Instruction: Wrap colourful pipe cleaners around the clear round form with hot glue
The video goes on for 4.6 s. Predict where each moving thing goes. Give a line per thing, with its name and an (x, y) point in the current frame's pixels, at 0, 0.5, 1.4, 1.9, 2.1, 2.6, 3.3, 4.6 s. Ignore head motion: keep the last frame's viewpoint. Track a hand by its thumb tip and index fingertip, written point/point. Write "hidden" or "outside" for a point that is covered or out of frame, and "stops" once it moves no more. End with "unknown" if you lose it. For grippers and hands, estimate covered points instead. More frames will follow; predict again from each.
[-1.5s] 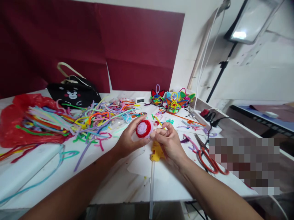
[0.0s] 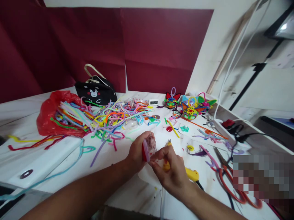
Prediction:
clear round form with red and lilac pipe cleaner coil: (148, 150) (149, 152) (150, 152) (150, 153) (151, 152) (153, 144) (153, 143) (158, 134)
left hand: (152, 133)/(152, 138) (151, 133)/(153, 140) (151, 134)/(152, 141) (151, 134)/(153, 141) (152, 134)/(153, 141) (135, 112)/(140, 111) unknown
right hand: (152, 162)/(157, 161) (153, 161)/(156, 163) (154, 163)/(160, 165) (153, 161)/(162, 165) (154, 161)/(160, 163) (157, 154)/(165, 155) (158, 154)/(165, 154) (164, 140)/(177, 135)

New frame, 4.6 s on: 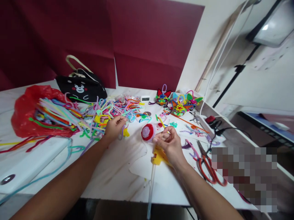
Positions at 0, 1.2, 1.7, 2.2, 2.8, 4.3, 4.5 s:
clear round form with red and lilac pipe cleaner coil: (148, 133) (135, 145) (131, 148) stops
lilac pipe cleaner: (122, 133) (123, 135) (130, 122) (132, 120) (130, 123) (135, 130) (133, 132)
short yellow pipe cleaner piece: (126, 133) (127, 135) (123, 134) (124, 130) (122, 131) (125, 126) (124, 122)
left hand: (126, 119)/(126, 121) (126, 121)/(128, 124) (127, 123)/(128, 128) (124, 122)/(130, 122) (124, 120)/(127, 122) (123, 120)/(126, 119) (123, 120)/(124, 119)
right hand: (153, 138)/(165, 133) (141, 149)/(146, 137) (141, 130)/(142, 122) (137, 120)/(137, 126) (132, 128)/(135, 136) (130, 120)/(133, 123) (129, 119)/(130, 121)

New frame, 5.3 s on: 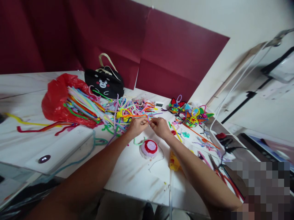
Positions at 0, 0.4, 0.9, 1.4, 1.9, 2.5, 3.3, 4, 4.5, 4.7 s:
lilac pipe cleaner: (153, 117) (152, 120) (152, 119) (159, 109) (152, 123) (149, 123) (153, 123) (174, 116) (175, 116) (179, 116)
short yellow pipe cleaner piece: (148, 122) (148, 122) (145, 118) (141, 116) hidden hidden hidden hidden hidden hidden
left hand: (146, 124)/(148, 124) (146, 124)/(146, 126) (145, 119)/(142, 122) (139, 111)/(135, 110) (152, 118)/(149, 118) (147, 115)/(141, 117) (140, 110)/(133, 114) (154, 122)/(151, 120) (137, 144)/(139, 142) (138, 130)/(138, 132)
right hand: (150, 123)/(149, 126) (153, 121)/(150, 122) (153, 112)/(152, 113) (158, 111)/(158, 113) (150, 124)/(152, 127) (148, 124)/(152, 128) (165, 131)/(166, 134) (180, 132)/(182, 132) (187, 135)/(188, 135) (187, 135)/(189, 135)

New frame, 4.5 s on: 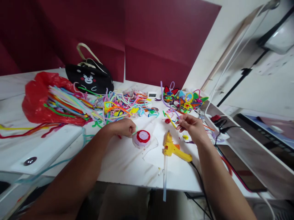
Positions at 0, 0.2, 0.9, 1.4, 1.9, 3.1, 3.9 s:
clear round form with red and lilac pipe cleaner coil: (142, 138) (142, 138) (143, 138) (145, 125) (146, 119) (144, 122) (148, 120)
yellow hot glue gun: (172, 149) (172, 149) (172, 149) (172, 149) (171, 146) (180, 125) (181, 130)
lilac pipe cleaner: (166, 104) (170, 103) (171, 120) (167, 124) stops
left hand: (129, 136)/(131, 135) (129, 123)/(129, 124) (141, 149)/(149, 134) (148, 136)/(150, 121) (151, 127)/(149, 112) (146, 116)/(149, 115) (151, 121)/(151, 117)
right hand: (176, 121)/(179, 121) (177, 121)/(180, 121) (179, 125)/(178, 122) (180, 126)/(178, 124) (173, 151)/(175, 145) (178, 133)/(175, 130) (178, 139)/(175, 134)

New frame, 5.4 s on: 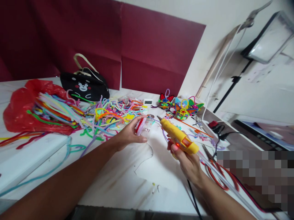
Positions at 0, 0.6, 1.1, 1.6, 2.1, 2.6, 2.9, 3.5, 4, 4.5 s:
yellow hot glue gun: (180, 138) (174, 143) (171, 147) (170, 146) (170, 147) (171, 145) (171, 147) (171, 144) (171, 146) (170, 147)
left hand: (149, 140)/(148, 118) (146, 133)/(148, 117) (146, 135)/(145, 118) (146, 136)/(145, 118) (145, 134)/(145, 118) (145, 133)/(146, 118) stops
right hand: (172, 144)/(169, 144) (168, 149)/(165, 148) (165, 153)/(163, 153) (165, 154)/(164, 155) (165, 153)/(167, 157) (167, 152)/(167, 157) (165, 154)/(166, 157) (168, 151)/(168, 156) (166, 153)/(167, 157) (166, 154)/(167, 158)

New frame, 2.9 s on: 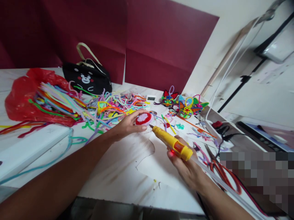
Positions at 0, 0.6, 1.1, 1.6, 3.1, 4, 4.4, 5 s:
clear round form with red and lilac pipe cleaner coil: (144, 120) (144, 121) (144, 121) (144, 121) (144, 121) (145, 122) (143, 119) (138, 112)
yellow hot glue gun: (174, 144) (175, 142) (175, 144) (174, 145) (176, 144) (178, 139) (174, 136) (153, 158)
left hand: (147, 128)/(150, 113) (148, 128)/(149, 114) (147, 129)/(149, 115) (147, 128)/(150, 114) (146, 129)/(149, 114) (145, 130)/(149, 115) (143, 126)/(147, 111) (142, 118)/(142, 104)
right hand: (169, 151)/(169, 154) (172, 148)/(172, 153) (170, 150)/(171, 155) (169, 151)/(171, 155) (172, 150)/(173, 156) (175, 146)/(176, 153) (171, 143)/(173, 144) (167, 151)/(164, 144)

